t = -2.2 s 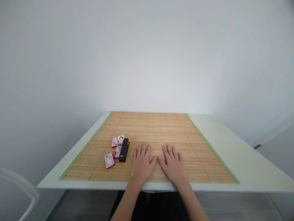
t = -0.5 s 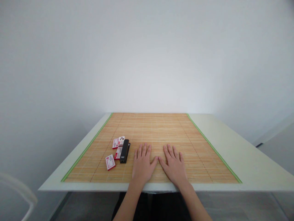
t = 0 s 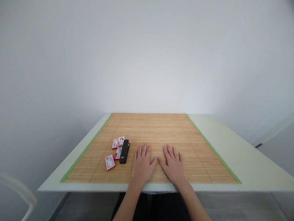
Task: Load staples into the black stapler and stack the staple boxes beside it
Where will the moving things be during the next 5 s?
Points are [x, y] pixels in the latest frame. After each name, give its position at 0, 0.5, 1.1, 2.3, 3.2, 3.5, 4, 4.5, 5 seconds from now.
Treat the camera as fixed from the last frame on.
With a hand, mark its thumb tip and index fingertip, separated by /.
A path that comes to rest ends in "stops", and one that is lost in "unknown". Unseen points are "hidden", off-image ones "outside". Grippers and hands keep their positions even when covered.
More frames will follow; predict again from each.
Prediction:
black stapler: [124, 151] [124, 151] [124, 151] [124, 151] [124, 151] [124, 151] [124, 151] [135, 144] [162, 151]

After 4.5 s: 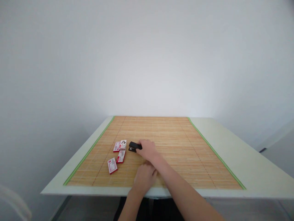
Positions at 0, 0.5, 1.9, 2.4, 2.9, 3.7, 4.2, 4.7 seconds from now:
black stapler: [137, 147] [164, 155] [171, 156] stops
red and white staple box: [121, 157] [121, 157] [127, 159] [168, 173] [168, 173] [162, 173] [169, 172] [167, 172]
left hand: [155, 169]/[161, 164] [159, 168]/[160, 158] [127, 161]/[125, 158] [169, 179]/[172, 169] [163, 178]/[161, 170] [162, 179]/[160, 170] [162, 179]/[160, 170] [167, 180]/[165, 170]
right hand: [138, 149]/[139, 146] [166, 156]/[162, 151] [185, 169]/[183, 166] [176, 174]/[173, 176] [173, 178]/[169, 170] [165, 169]/[165, 172] [179, 170]/[176, 168] [173, 177]/[172, 176]

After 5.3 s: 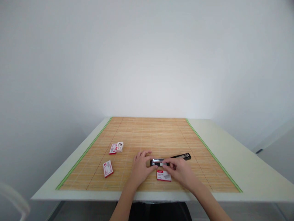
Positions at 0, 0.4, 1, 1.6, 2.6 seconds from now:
right hand: [164, 166]/[163, 165] [159, 164]/[159, 165] [162, 170]/[161, 168] [178, 155]/[177, 154] [172, 162]/[171, 161]

